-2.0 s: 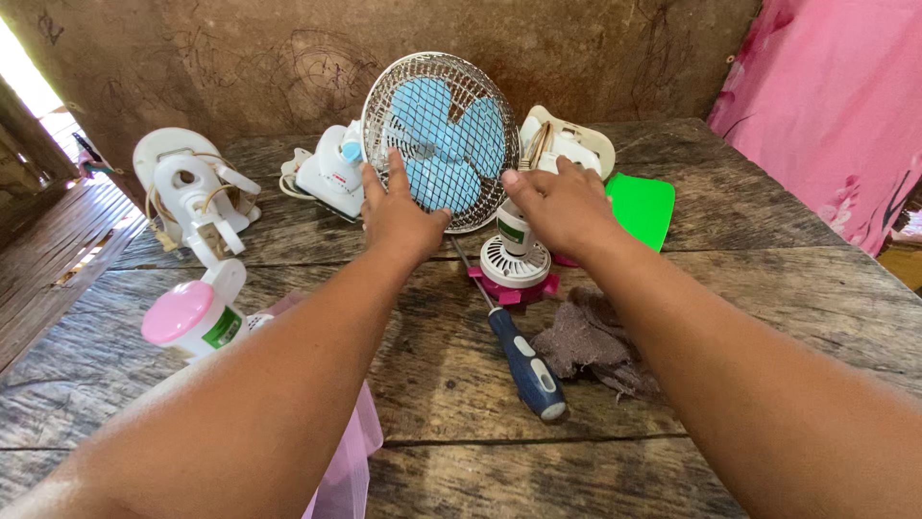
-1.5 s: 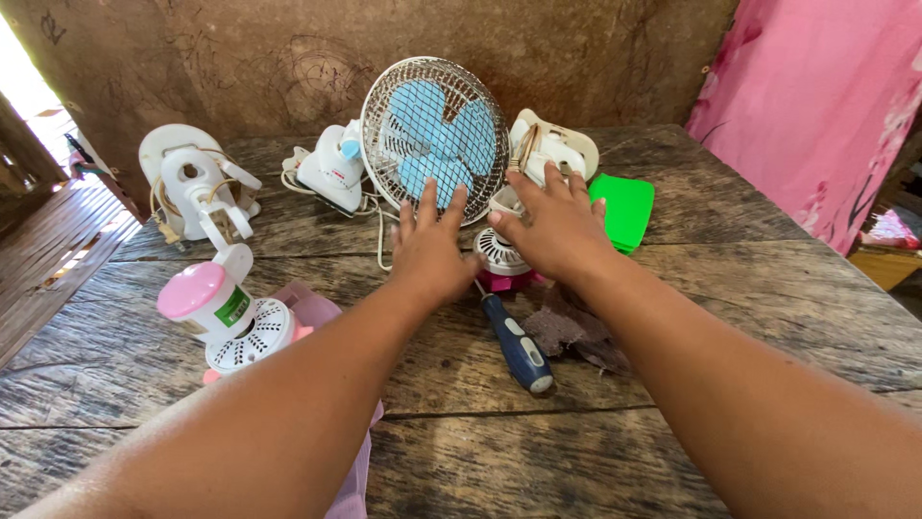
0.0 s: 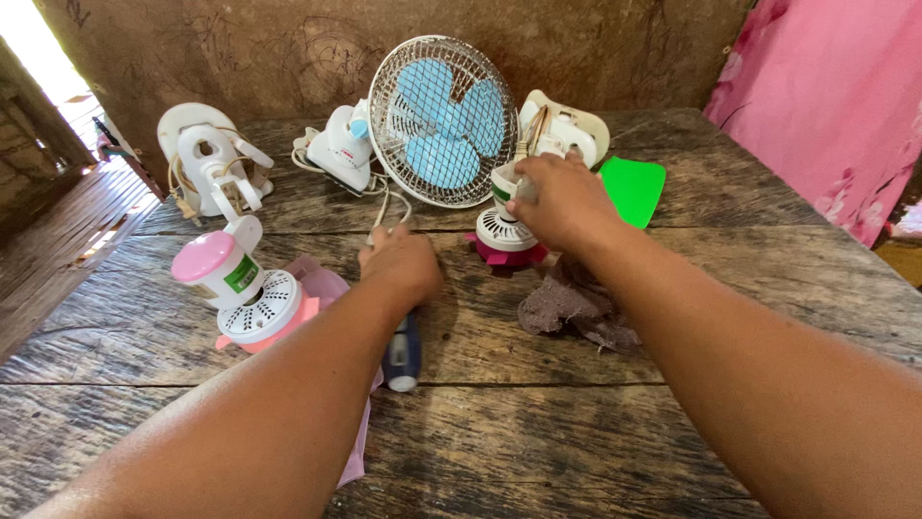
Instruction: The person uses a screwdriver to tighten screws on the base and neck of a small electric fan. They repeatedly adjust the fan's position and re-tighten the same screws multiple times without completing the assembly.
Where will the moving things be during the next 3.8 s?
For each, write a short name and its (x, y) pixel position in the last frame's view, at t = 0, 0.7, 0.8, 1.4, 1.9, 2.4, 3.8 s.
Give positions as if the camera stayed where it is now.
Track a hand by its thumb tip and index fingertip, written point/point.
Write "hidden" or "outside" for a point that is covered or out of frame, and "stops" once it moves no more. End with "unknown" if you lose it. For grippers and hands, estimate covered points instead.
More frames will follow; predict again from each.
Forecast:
small white clip fan with magenta hub: (509, 205) (479, 208) (467, 207) (463, 200) (476, 194) (474, 195) (456, 204)
left hand: (434, 283)/(427, 266) (476, 244)/(446, 174) (474, 248)/(446, 178) (472, 217)/(436, 186) (480, 218)/(474, 174) (485, 190)/(465, 177) (470, 224)/(450, 182)
right hand: (506, 211)/(515, 172) (486, 215)/(487, 184) (475, 217)/(477, 185) (502, 211)/(495, 186) (531, 198)/(526, 180) (515, 210)/(506, 172) (509, 216)/(500, 171)

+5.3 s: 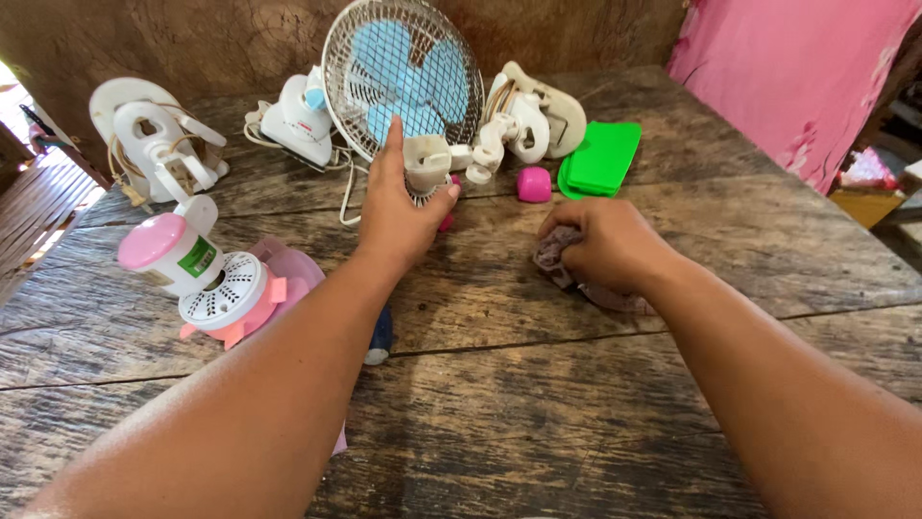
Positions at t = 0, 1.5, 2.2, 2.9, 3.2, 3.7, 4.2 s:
blue-handled screwdriver: (382, 326) (382, 326) (382, 326) (382, 326) (382, 326) (385, 319) (464, 315)
brown cloth rag: (573, 259) (704, 225) (715, 233) (727, 242) stops
left hand: (452, 190)/(389, 114) (578, 248)/(605, 178) (575, 250)/(600, 188) (411, 237)/(408, 163) (350, 231)/(355, 161) (335, 241)/(343, 172) (362, 238)/(374, 172)
right hand: (569, 260)/(547, 233) (713, 226)/(692, 180) (661, 220)/(677, 176) (458, 266)/(444, 215) (380, 269)/(371, 240) (371, 281)/(368, 267) (428, 287)/(425, 281)

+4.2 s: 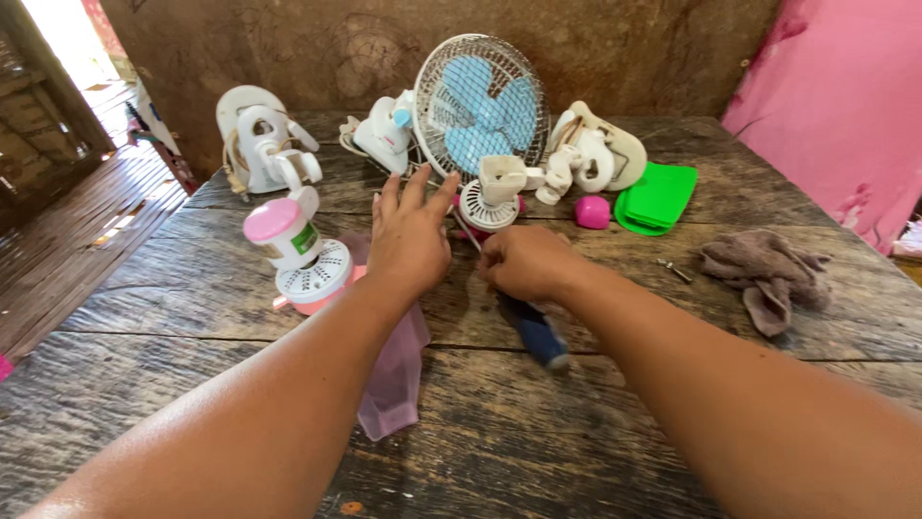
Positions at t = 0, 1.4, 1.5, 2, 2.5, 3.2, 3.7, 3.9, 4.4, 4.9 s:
blue-handled screwdriver: (519, 307) (622, 290) (600, 268) (591, 265) (609, 279) stops
small metal screw: (666, 262) hidden hidden hidden (658, 255) (628, 198) (547, 182) (538, 184) stops
left hand: (437, 229)/(456, 174) (527, 203)/(506, 160) (526, 209)/(503, 165) (521, 204)/(498, 153) (522, 199)/(502, 151) (525, 205)/(509, 162) (521, 208)/(505, 160) (520, 207)/(505, 162) (506, 181)/(496, 168) (503, 183)/(496, 173)
right hand: (490, 278)/(487, 273) (598, 278)/(598, 249) (583, 267)/(581, 235) (568, 268)/(566, 232) (659, 257)/(662, 245) (627, 206)/(632, 199) (548, 186)/(552, 178) (541, 188)/(544, 179) (547, 191)/(537, 183) (542, 200)/(535, 185)

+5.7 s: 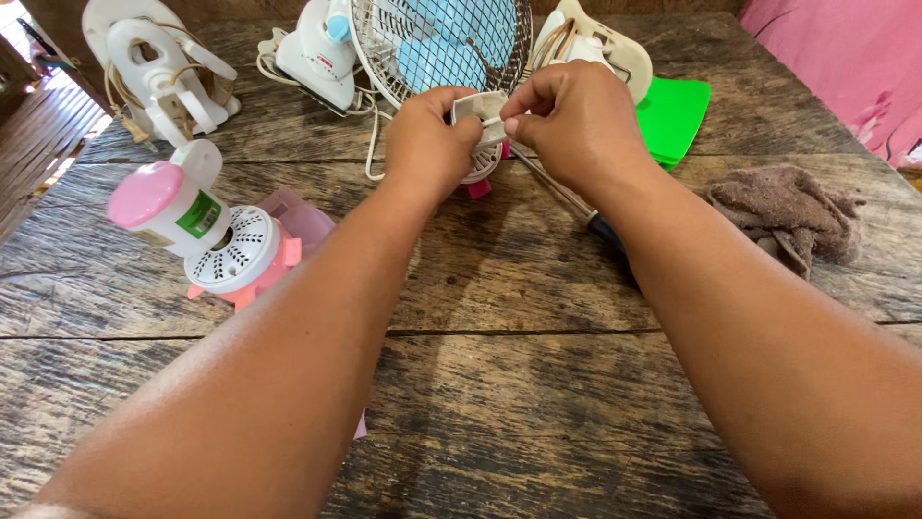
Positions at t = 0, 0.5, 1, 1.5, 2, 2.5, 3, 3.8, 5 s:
right hand: (512, 128)/(515, 121) (505, 135)/(507, 123) (505, 137)/(503, 127) (506, 137)/(504, 127) (502, 142)/(499, 128) (503, 143)/(498, 96) (512, 147)/(494, 106) (501, 138)/(497, 106) (507, 148)/(501, 111)

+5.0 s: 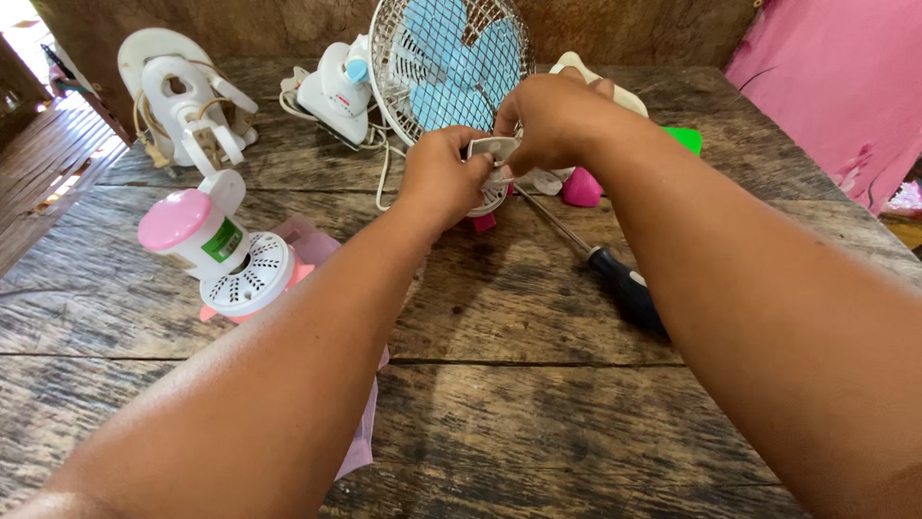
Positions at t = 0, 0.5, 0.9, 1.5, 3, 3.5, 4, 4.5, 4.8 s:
small white clip fan with magenta hub: (493, 159) (493, 159) (503, 157) (471, 143) (373, 130) (382, 134) (383, 142) (396, 137) (405, 138)
blue-handled screwdriver: (606, 267) (606, 267) (638, 276) (592, 258) (601, 206) (599, 184) (601, 189) (594, 189) (602, 195)
left hand: (491, 157)/(492, 146) (488, 157)/(488, 142) (502, 195)/(497, 122) (474, 170)/(459, 121) (378, 159)/(357, 106) (390, 145)/(366, 111) (376, 145)/(371, 120) (389, 142)/(381, 117) (401, 146)/(392, 117)
right hand: (514, 183)/(509, 148) (559, 151)/(555, 127) (606, 261)/(604, 234) (583, 260)/(550, 226) (604, 211)/(554, 192) (606, 211)/(574, 170) (619, 214)/(571, 169) (606, 212)/(572, 163) (616, 219)/(581, 166)

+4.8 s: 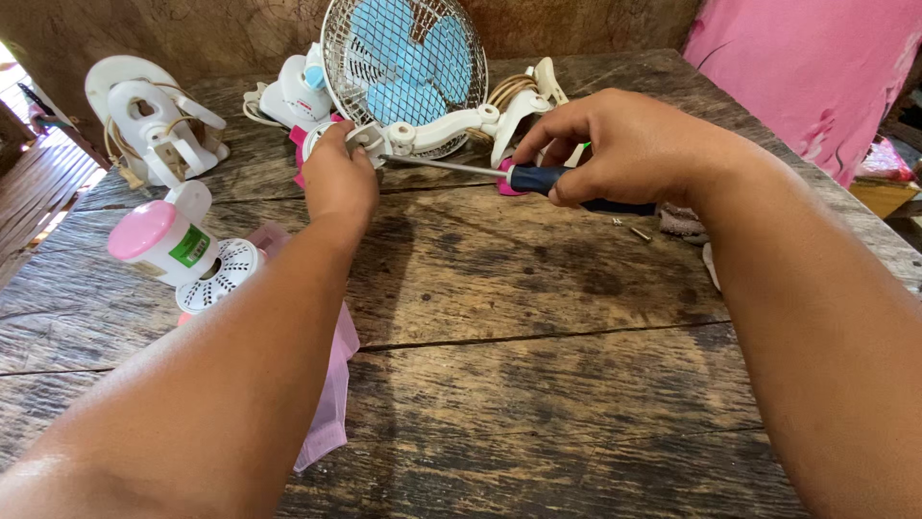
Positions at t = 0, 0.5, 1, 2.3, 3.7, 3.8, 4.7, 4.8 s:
small white clip fan with magenta hub: (363, 143) (366, 143) (360, 140) (355, 122) (362, 117) (364, 119) (374, 156) (375, 157)
blue-handled screwdriver: (527, 177) (530, 179) (537, 179) (564, 215) (546, 190) stops
left hand: (359, 151)/(349, 124) (361, 151)/(351, 123) (353, 140)/(339, 118) (381, 155)/(377, 167) (361, 142)/(344, 76) (363, 153)/(346, 81) (389, 181)/(361, 135) (391, 182)/(361, 134)
right hand: (553, 201)/(519, 154) (555, 201)/(520, 154) (572, 202)/(533, 162) (595, 243)/(570, 200) (569, 201)/(546, 179) (567, 204)/(545, 181) (585, 214)/(551, 178) (589, 218)/(553, 180)

